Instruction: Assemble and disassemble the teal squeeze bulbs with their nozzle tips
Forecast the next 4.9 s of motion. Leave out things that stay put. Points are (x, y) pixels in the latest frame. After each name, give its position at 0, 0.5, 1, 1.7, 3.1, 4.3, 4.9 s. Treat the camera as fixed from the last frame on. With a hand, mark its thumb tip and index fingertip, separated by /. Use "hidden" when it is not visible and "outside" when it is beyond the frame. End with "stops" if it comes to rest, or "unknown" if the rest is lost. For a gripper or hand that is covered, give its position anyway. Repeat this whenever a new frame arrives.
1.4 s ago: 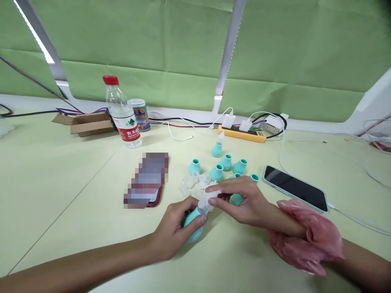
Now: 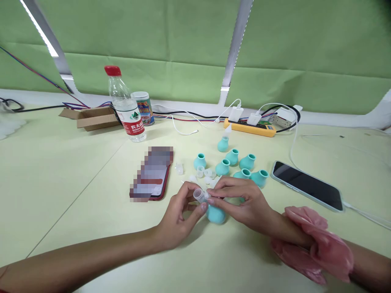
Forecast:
teal squeeze bulb: (216, 213) (216, 212) (212, 215) (216, 218) (208, 212) (207, 229) (213, 238)
clear plastic connector: (200, 196) (201, 196) (205, 201) (204, 198) (199, 192) (227, 223) (238, 173)
left hand: (207, 203)/(203, 200) (205, 206)/(205, 199) (206, 211)/(211, 198) (206, 208)/(208, 200) (201, 200)/(203, 192) (220, 238)/(218, 232) (220, 251)/(226, 231)
right hand: (210, 201)/(205, 198) (213, 199)/(209, 198) (217, 204)/(214, 208) (219, 204)/(218, 210) (225, 183)/(226, 187) (213, 221)/(229, 229) (225, 173)/(239, 178)

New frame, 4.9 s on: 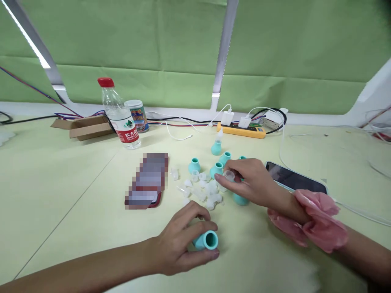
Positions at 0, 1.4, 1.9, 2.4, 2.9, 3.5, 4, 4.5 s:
teal squeeze bulb: (206, 240) (245, 153) stops
teal squeeze bulb: (216, 148) (216, 148) (218, 148) (222, 163) (202, 213) (196, 226) (209, 222) (213, 222)
white nozzle tip: (220, 133) (220, 133) (220, 131) (257, 135) (225, 190) (218, 197) hidden hidden
clear plastic connector: (218, 139) (218, 139) (219, 139) (239, 148) (215, 201) (203, 204) (199, 199) (198, 205)
left hand: (214, 253)/(219, 233) (176, 181)/(176, 183) (195, 189)/(191, 181) (211, 204)/(211, 172) (222, 218)/(215, 207) (207, 205)/(210, 212) (204, 203)/(204, 201) (207, 211)/(200, 213)
right hand: (217, 176)/(230, 181) (238, 146)/(242, 146) (213, 140)/(213, 130) (231, 149)/(233, 146) (218, 185)/(218, 197) (213, 202)/(209, 195) (214, 187)/(209, 174) (207, 207)/(202, 206)

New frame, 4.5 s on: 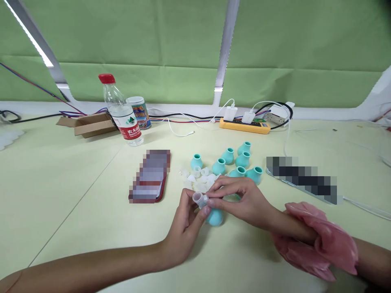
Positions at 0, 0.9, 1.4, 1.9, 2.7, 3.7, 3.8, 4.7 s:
teal squeeze bulb: (214, 216) (204, 202) (193, 211) (200, 218) (210, 261) (211, 210) (211, 201) (206, 208)
teal squeeze bulb: (219, 167) (219, 167) (219, 167) (219, 167) (219, 167) (219, 167) (219, 167) (215, 142)
clear plastic connector: (200, 199) (203, 211) (199, 202) (211, 202) (219, 196) hidden hidden hidden
left hand: (209, 206)/(201, 208) (203, 216)/(206, 208) (199, 210)/(199, 206) (209, 209)/(212, 203) (224, 253)/(227, 260) (222, 204)/(220, 204) (222, 213)/(219, 210) (211, 159)/(207, 149)
right hand: (208, 202)/(203, 201) (213, 209)/(209, 212) (227, 183)/(224, 189) (216, 185)/(218, 190) (215, 183)/(234, 200) (230, 163)/(229, 154) (235, 166)/(232, 154) (218, 141)/(220, 140)

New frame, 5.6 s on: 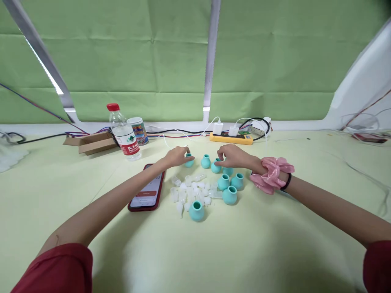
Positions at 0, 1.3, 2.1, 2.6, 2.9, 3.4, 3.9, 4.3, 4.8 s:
teal squeeze bulb: (197, 212) (183, 170) (172, 162) stops
teal squeeze bulb: (230, 195) (238, 193) (235, 192) stops
pile of small white plastic parts: (194, 191) (194, 191) (198, 192) (194, 190) (194, 190) (195, 188) (195, 187) (193, 183) (193, 183)
left hand: (194, 156)/(189, 154) (187, 168)/(185, 156) (201, 208)/(201, 185) (196, 209)/(196, 188) (196, 213)/(199, 189) (197, 213)/(202, 194) (196, 211)/(194, 208) (192, 206)/(195, 199) (192, 205)/(197, 204)
right hand: (217, 163)/(223, 162) (241, 191)/(239, 186) (205, 219)/(199, 192) (204, 213)/(196, 197) (200, 217)/(193, 195) (207, 216)/(201, 197) (203, 213)/(204, 195) (206, 212)/(200, 203) (204, 212)/(203, 202)

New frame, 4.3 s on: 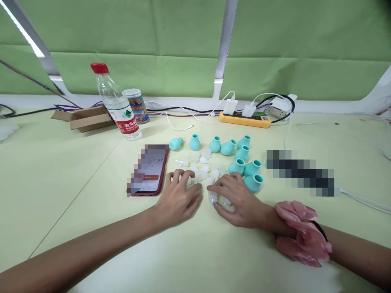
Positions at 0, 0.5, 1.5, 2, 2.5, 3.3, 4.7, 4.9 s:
left hand: (198, 194)/(202, 187) (200, 195)/(205, 195) (204, 197)/(208, 195) (204, 197)/(209, 194) (203, 198)/(210, 196) (203, 200)/(211, 195) (202, 201)/(208, 187) (204, 204)/(208, 193)
right hand: (215, 203)/(208, 192) (212, 203)/(211, 191) (212, 199)/(209, 199) (212, 197)/(211, 197) (211, 200)/(211, 197) (211, 202)/(211, 197) (217, 198)/(212, 200) (217, 201)/(208, 202)

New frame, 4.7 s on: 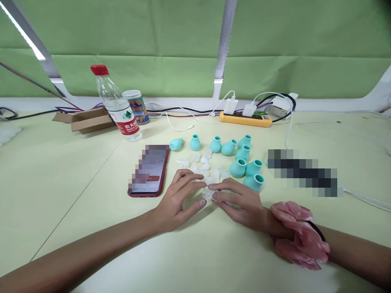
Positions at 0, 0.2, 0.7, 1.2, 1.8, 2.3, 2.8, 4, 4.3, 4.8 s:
teal squeeze bulb: (254, 183) (254, 183) (254, 183) (254, 183) (253, 184) (252, 184) (237, 214) (229, 202) (230, 206) (229, 210)
clear plastic connector: (208, 195) (208, 197) (208, 198) (206, 199) (205, 196) (205, 195) (204, 195) (209, 200) (211, 204) (214, 209)
left hand: (203, 202)/(210, 187) (206, 205)/(209, 194) (206, 205)/(211, 195) (207, 204)/(211, 197) (206, 206)/(208, 193) (203, 203)/(208, 189) (204, 203)/(208, 189) (208, 210)/(215, 197) (208, 213)/(219, 202) (205, 211)/(213, 209)
right hand: (218, 198)/(214, 201) (218, 201)/(209, 203) (217, 203)/(213, 205) (216, 205)/(211, 204) (226, 193)/(224, 187) (254, 186)/(265, 186) (243, 220)/(235, 206) (227, 201)/(226, 203) (228, 209)/(232, 210) (230, 221)/(235, 216)

